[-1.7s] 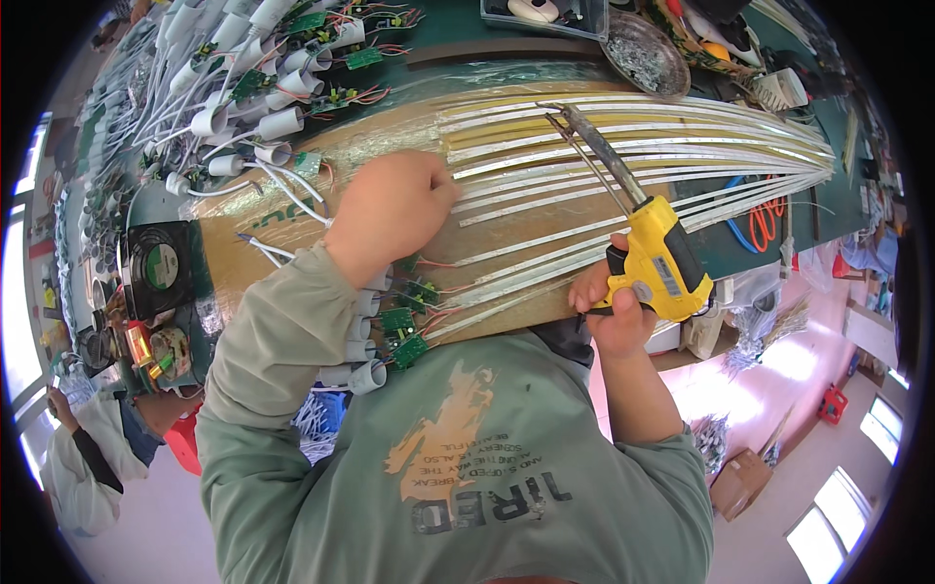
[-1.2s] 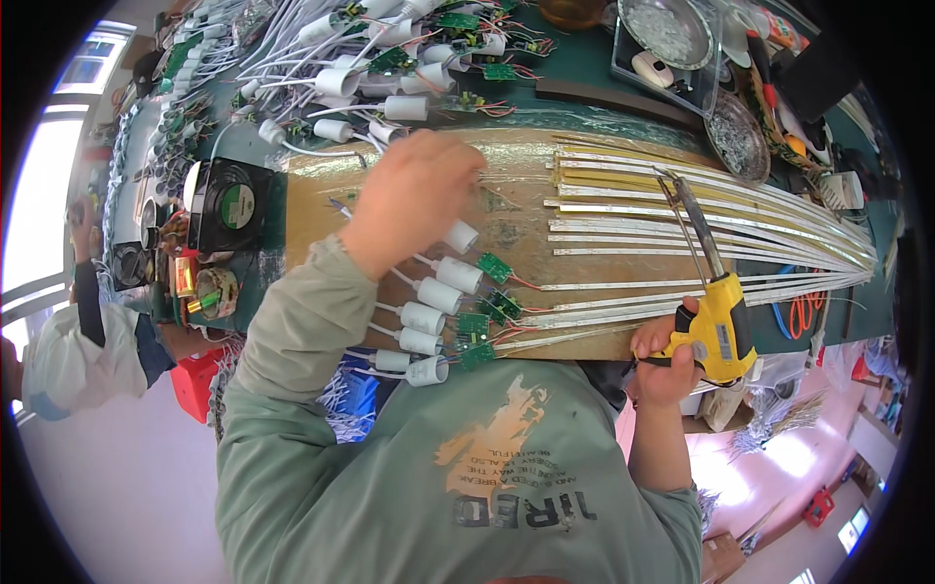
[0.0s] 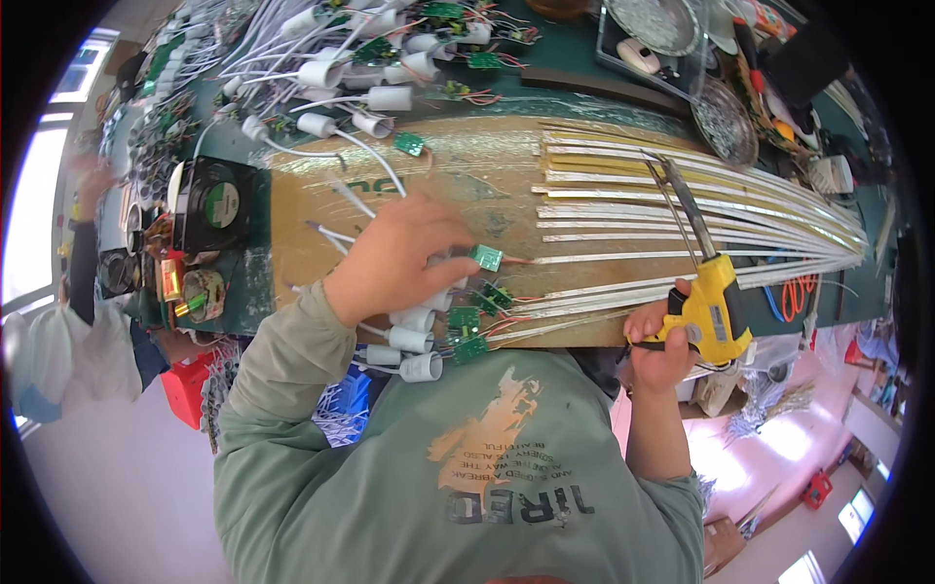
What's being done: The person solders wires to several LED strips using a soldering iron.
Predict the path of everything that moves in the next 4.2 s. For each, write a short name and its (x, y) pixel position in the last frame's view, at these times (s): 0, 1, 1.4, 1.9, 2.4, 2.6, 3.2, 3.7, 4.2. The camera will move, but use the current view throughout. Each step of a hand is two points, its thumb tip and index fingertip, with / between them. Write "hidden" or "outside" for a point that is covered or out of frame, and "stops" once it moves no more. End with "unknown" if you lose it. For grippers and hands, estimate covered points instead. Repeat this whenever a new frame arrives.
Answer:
yellow soldering gun: (713, 308) (713, 309) (713, 309) (713, 312) (708, 311) (708, 310) (710, 311) (653, 345) (636, 369)
white socket with cable and circuit board: (441, 255) (437, 234) stops
white socket with cable and circuit board: (254, 128) (254, 128) (254, 136) (275, 126) (430, 189) (441, 193) (416, 187) (432, 196) (434, 197)
left hand: (462, 266)/(463, 240) (312, 166)/(326, 148) (310, 171)/(327, 151) (205, 122)/(195, 90) (325, 147)/(301, 148) (395, 174)/(372, 152) (499, 222)/(500, 215) (519, 241)/(525, 234) (517, 246)/(528, 240)
right hand: (681, 334)/(678, 278) (684, 337)/(680, 279) (683, 336)/(679, 279) (680, 337)/(677, 280) (676, 336)/(670, 278) (674, 337)/(670, 278) (672, 339)/(673, 278) (605, 382)/(606, 350) (590, 391)/(594, 383)

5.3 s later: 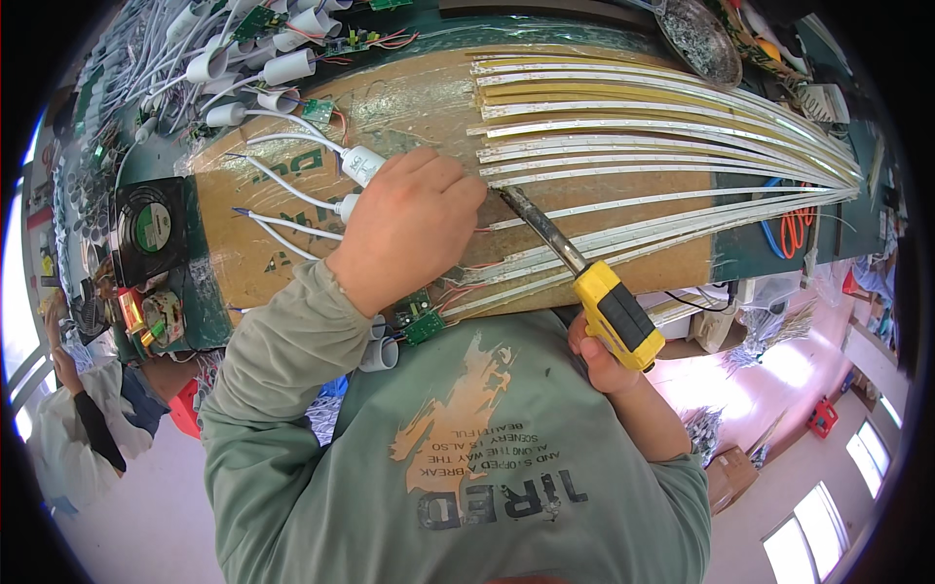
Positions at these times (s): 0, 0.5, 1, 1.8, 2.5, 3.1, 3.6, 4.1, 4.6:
left hand: (461, 205)/(472, 196) (463, 205)/(473, 194) (464, 203)/(472, 193) (469, 188)/(470, 181) (471, 192)/(471, 186) (472, 190)/(469, 186) (469, 189)/(469, 186) (469, 193)/(475, 179) (456, 186)/(470, 169)

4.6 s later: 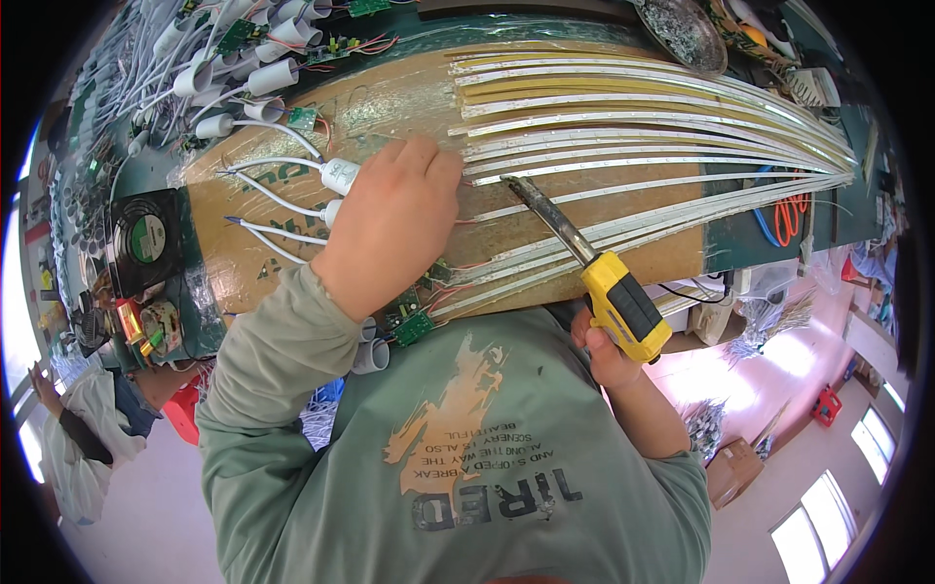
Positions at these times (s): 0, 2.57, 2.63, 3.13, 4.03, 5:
yellow soldering gun: (624, 304) (605, 305) (607, 306) (768, 257) (709, 245) (707, 249)
left hand: (439, 187)/(452, 170) (456, 192)/(460, 190) (457, 192)/(462, 189) (456, 192)/(457, 188) (455, 192)/(457, 191) (443, 213)/(444, 188)
right hand: (580, 331)/(578, 320) (562, 335)/(565, 311) (563, 335)/(566, 310) (720, 265)/(729, 214) (676, 287)/(656, 207) (667, 287)/(655, 209)

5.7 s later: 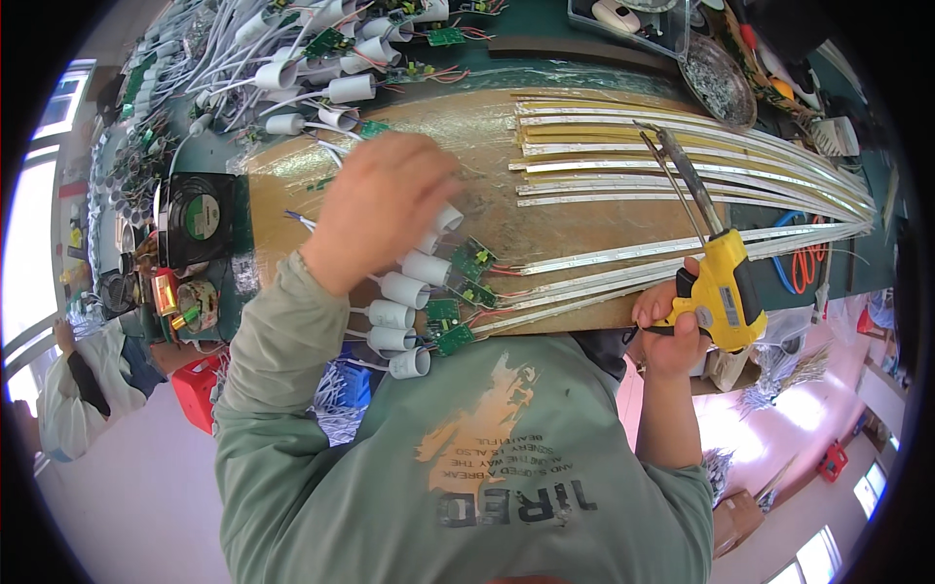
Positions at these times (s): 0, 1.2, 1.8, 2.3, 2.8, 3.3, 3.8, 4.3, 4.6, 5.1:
yellow soldering gun: (726, 289) (723, 287) (719, 289) (650, 328) (636, 317) stops
left hand: (445, 196)/(451, 171) (499, 205)/(502, 199) stops
right hand: (690, 321)/(684, 255) (686, 320)/(679, 250) (680, 321)/(676, 254) (608, 366)/(606, 355) (596, 354)/(607, 313) (596, 350)/(608, 312) (604, 353)/(606, 341) (608, 354)/(613, 320) (604, 351)/(610, 328) (601, 350)/(609, 325)

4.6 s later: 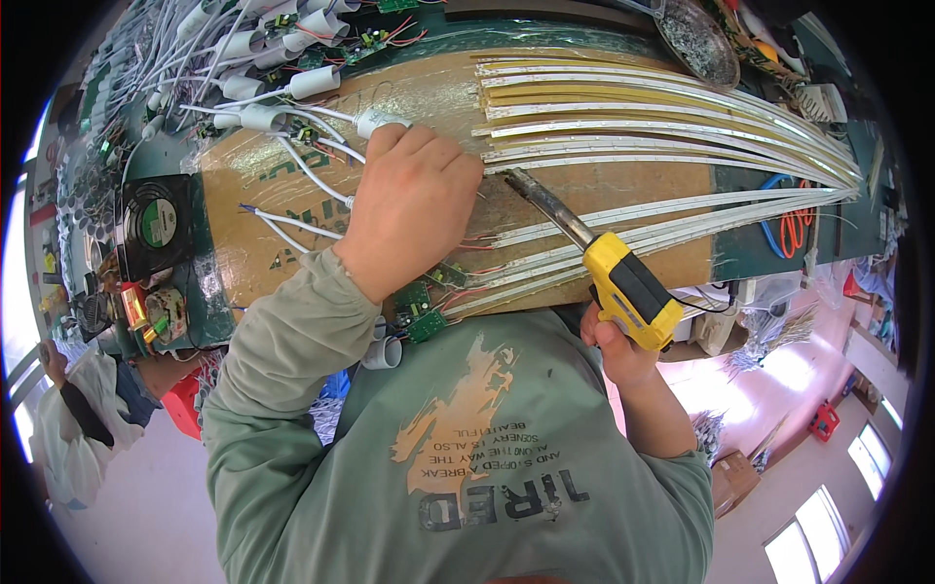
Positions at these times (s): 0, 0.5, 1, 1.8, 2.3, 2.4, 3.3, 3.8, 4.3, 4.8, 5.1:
right hand: (589, 325)/(593, 300) (586, 324)/(592, 297) (584, 322)/(591, 300) (578, 328)/(587, 294) (580, 326)/(586, 293) (585, 330)/(592, 287) (597, 326)/(604, 281) (596, 324)/(605, 281) (594, 326)/(606, 279) (582, 327)/(592, 300) (578, 324)/(587, 297)

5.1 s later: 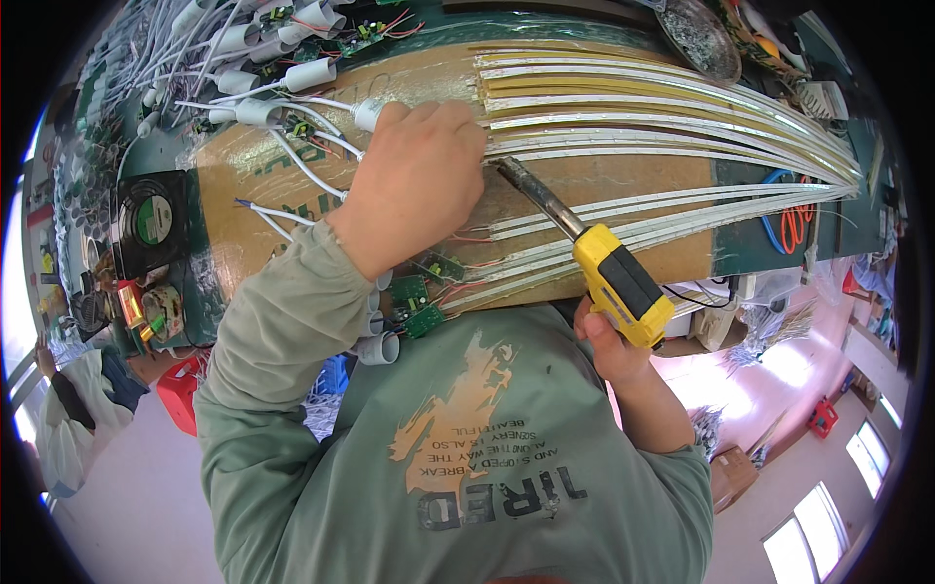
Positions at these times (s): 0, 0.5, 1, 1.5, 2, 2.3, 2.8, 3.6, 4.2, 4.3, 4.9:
yellow soldering gun: (621, 282) (655, 288) (691, 265) (689, 263) (686, 262) (685, 263) (685, 262) (686, 260) (685, 264) (661, 257) (643, 209)
white socket with cable and circuit board: (368, 115) (369, 115) (367, 115) (368, 115) hidden hidden hidden (389, 154) stops
small green circuit board: (298, 127) (298, 127) (298, 127) (298, 127) (298, 127) (298, 127) (298, 127) (299, 131) (300, 134) (391, 152) (512, 250)
long white LED strip: (622, 152) (622, 152) (622, 152) (622, 152) (622, 152) (612, 189) (620, 165) (620, 165) (620, 165) (620, 165) hidden
left hand: (469, 165)/(468, 157) (470, 164)/(467, 158) (470, 163)/(466, 157) (469, 162)/(466, 158) (453, 165)/(451, 147) (447, 224)/(450, 201) (462, 208)/(487, 168) (293, 161)/(321, 131) (324, 139)/(329, 105) (401, 167)/(396, 118) (520, 274)/(536, 220)
right hand: (577, 318)/(587, 292) (596, 331)/(609, 270) (655, 300)/(641, 239) (654, 301)/(639, 238) (652, 305)/(639, 238) (651, 305)/(638, 238) (651, 303)/(638, 237) (655, 295)/(642, 235) (628, 296)/(637, 240) (579, 293)/(602, 260) (550, 250)/(552, 236)

